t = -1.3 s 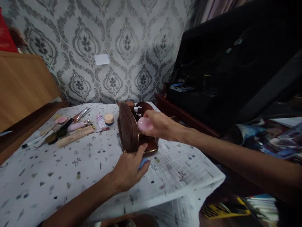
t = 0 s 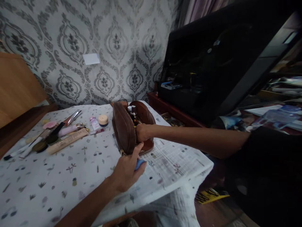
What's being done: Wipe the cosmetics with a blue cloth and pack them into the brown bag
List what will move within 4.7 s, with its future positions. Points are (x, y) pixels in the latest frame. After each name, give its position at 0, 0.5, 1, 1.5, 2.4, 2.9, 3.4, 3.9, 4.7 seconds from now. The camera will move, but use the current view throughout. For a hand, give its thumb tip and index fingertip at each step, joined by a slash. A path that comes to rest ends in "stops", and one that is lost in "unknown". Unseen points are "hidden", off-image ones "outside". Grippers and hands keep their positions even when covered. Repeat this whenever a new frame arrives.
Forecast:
blue cloth: (139, 164) (138, 165) (140, 164) (139, 164) (140, 164) (139, 163) (139, 162) (139, 164) (89, 140)
left hand: (144, 162)/(143, 144) (143, 163)/(143, 145) (143, 164)/(143, 144) (143, 164)/(143, 144) (144, 164)/(143, 143) (143, 164)/(144, 143) (143, 164)/(143, 142) (143, 166)/(141, 142) (91, 137)/(92, 137)
right hand: (140, 140)/(139, 141) (144, 133)/(151, 137) (149, 133)/(151, 138) (138, 139)/(140, 138) (147, 135)/(150, 139) (153, 140)/(148, 140) (157, 139)/(155, 130) (161, 143)/(157, 137) (97, 160)/(98, 148)

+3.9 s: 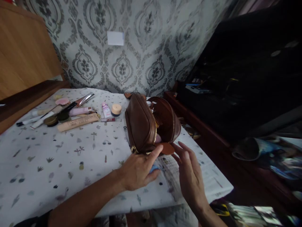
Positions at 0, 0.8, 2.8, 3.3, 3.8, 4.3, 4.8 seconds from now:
blue cloth: (154, 168) (102, 127) hidden hidden (71, 133) (62, 133) (52, 133)
pale pink tube with silver cap: (81, 111) (81, 111) (84, 110) (89, 118) (86, 117) stops
left hand: (158, 170)/(161, 145) (104, 124)/(105, 125) (74, 112)/(79, 108) (82, 119)/(87, 114) (64, 117)/(71, 114) (53, 121)/(60, 118) (38, 121)/(44, 116)
right hand: (186, 153)/(178, 143) (109, 150)/(109, 138) (91, 155)/(83, 152) (90, 154)/(84, 155) (91, 154)/(85, 155) stops

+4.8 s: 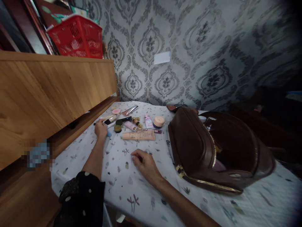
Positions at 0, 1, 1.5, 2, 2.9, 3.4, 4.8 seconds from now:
blue cloth: (109, 134) (109, 128) (114, 120) (118, 112) (108, 122) (109, 120) (135, 155)
foundation bottle with black cap: (110, 120) (110, 120) hidden hidden (112, 118) (111, 117) (138, 156)
left hand: (104, 124)/(106, 121) (108, 118)/(108, 117) unknown
right hand: (134, 157)/(131, 159) (134, 160)/(129, 157) (129, 167)/(127, 163) (134, 162)/(129, 160) (135, 161)/(130, 161) (136, 161)/(131, 161) (133, 164)/(139, 148)

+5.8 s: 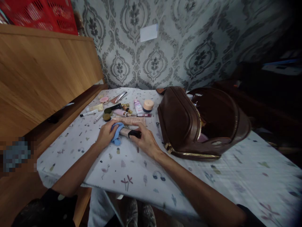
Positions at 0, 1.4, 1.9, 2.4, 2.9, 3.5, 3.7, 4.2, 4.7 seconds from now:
blue cloth: (117, 133) (117, 134) (118, 134) (123, 138) (123, 135) (133, 132) (128, 127) (125, 129) (126, 129)
foundation bottle with black cap: (130, 133) (128, 131) (128, 128) (133, 126) (130, 135) (139, 126) (138, 132) (137, 135) (136, 133)
left hand: (118, 125)/(120, 124) (120, 126)/(122, 126) (121, 127)/(123, 128) (126, 134)/(128, 130) (127, 128)/(129, 126) (136, 126)/(136, 124) (130, 121)/(131, 119) (129, 119)/(129, 121) (131, 120)/(130, 122)
right hand: (131, 136)/(131, 125) (131, 133)/(132, 124) (130, 133)/(132, 129) (130, 130)/(132, 127) (127, 133)/(129, 130) (139, 122)/(137, 125) (136, 122)/(134, 127) (135, 124)/(132, 133) (133, 126)/(132, 127)

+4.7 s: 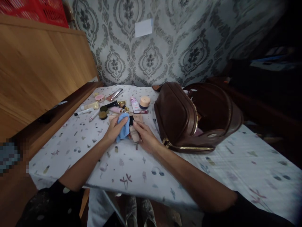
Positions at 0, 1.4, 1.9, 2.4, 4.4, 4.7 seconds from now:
blue cloth: (124, 126) (123, 130) (122, 127) (133, 122) hidden hidden
foundation bottle with black cap: (134, 129) (134, 118) (140, 120) (159, 110) (119, 155) (127, 146)
left hand: (128, 117)/(127, 119) (126, 118)/(126, 118) (128, 115)/(128, 116) (141, 108)/(140, 107) unknown
right hand: (131, 122)/(129, 124) (138, 114)/(141, 109) (139, 122)/(142, 109) (160, 110)/(162, 95) (136, 145)/(137, 131) (141, 138)/(145, 121)

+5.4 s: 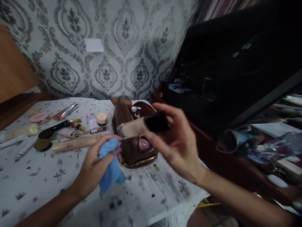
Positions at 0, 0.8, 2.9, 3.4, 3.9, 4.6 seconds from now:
blue cloth: (110, 165) (142, 171) hidden hidden (82, 152) (72, 148)
foundation bottle with black cap: (143, 126) (150, 133) (150, 132) (150, 132) (150, 132) hidden
brown leather cosmetics bag: (134, 139) (137, 130) hidden (137, 132) stops
left hand: (117, 148)/(118, 139) (131, 167)/(145, 153) unknown
right hand: (144, 131)/(150, 107) (154, 136)/(151, 129) unknown

